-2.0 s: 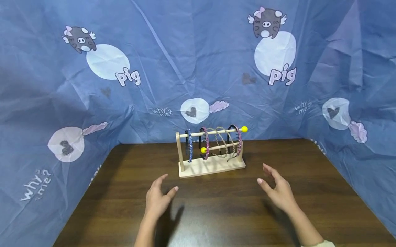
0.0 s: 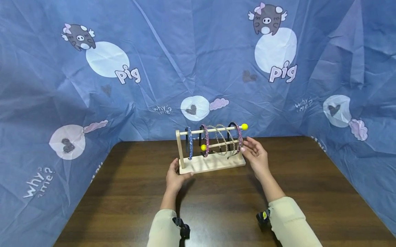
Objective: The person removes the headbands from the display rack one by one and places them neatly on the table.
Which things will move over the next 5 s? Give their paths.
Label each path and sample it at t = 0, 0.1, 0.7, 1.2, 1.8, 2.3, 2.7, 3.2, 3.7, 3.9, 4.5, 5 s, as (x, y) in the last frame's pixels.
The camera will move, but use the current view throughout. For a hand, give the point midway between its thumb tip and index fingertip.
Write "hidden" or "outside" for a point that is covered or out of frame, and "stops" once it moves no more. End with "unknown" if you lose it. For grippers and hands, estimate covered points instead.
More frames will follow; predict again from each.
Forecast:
black headband with purple-pink beads: (236, 137) (236, 137) (236, 137) (236, 138) (240, 133) (243, 128) (246, 125) (249, 122) (258, 124) (261, 128) (271, 142) (272, 146)
right hand: (240, 143) (240, 142) (238, 143) (234, 147) (239, 142) (245, 138) (249, 135) (252, 132) (258, 134) (260, 137) (266, 146) (263, 154)

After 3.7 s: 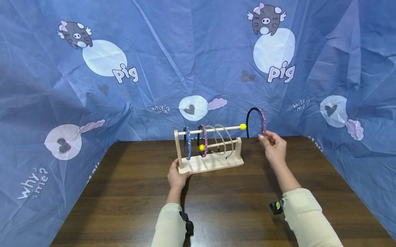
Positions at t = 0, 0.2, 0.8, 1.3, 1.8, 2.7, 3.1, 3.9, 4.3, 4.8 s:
black headband with purple-pink beads: (257, 124) (260, 128) (269, 142) (270, 146) (266, 150) (261, 155) (259, 157) stops
right hand: (256, 134) (258, 137) (264, 146) (261, 153) (257, 158) (253, 162) (251, 164) (249, 162) (246, 157) (241, 150)

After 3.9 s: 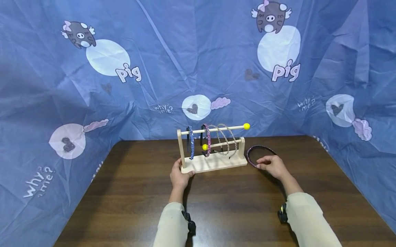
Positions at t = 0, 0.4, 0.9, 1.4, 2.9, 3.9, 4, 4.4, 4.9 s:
thin beige braided headband: (228, 139) (228, 139) (228, 139) (228, 139) (233, 133) (245, 124) (247, 123) (255, 125) (264, 131)
right hand: (253, 162) (250, 157) (244, 150) (238, 147) (236, 144) (247, 136) (249, 136) (255, 137) (260, 142)

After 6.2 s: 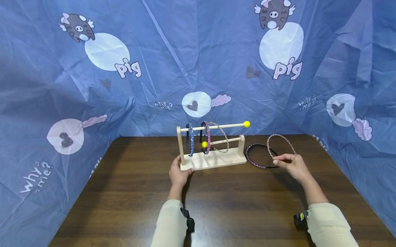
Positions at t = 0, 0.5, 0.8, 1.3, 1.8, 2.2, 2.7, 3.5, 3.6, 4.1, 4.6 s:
thin beige braided headband: (281, 149) (291, 153) (296, 154) (296, 158) (300, 160) stops
right hand: (268, 158) (277, 161) (282, 162) (285, 161) (285, 161) (285, 160) (283, 152) (262, 152) (260, 153) (246, 151) (232, 147)

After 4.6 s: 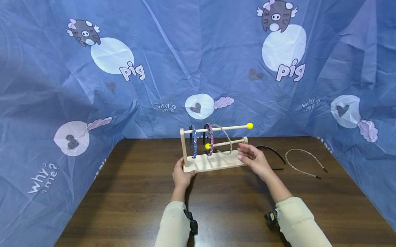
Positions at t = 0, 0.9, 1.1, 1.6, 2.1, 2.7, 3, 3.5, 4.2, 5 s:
thin beige braided headband: (222, 139) (222, 139) (223, 137) (231, 133) (241, 128) (250, 125) (253, 124) (262, 127) (263, 146) (259, 159)
right hand: (235, 149) (225, 146) (226, 145) (233, 140) (242, 135) (251, 130) (256, 129) (262, 131) (259, 152) (247, 168)

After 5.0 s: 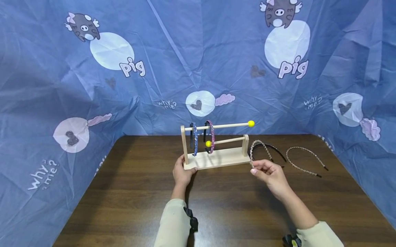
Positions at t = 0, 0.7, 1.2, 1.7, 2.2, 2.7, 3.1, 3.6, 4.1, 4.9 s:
thin beige braided headband: (260, 157) (242, 170) (232, 176) (220, 184) (216, 188) stops
right hand: (248, 166) (229, 183) (221, 188) (211, 194) (208, 200) (208, 199) (208, 183) (215, 157) (214, 145) (214, 140)

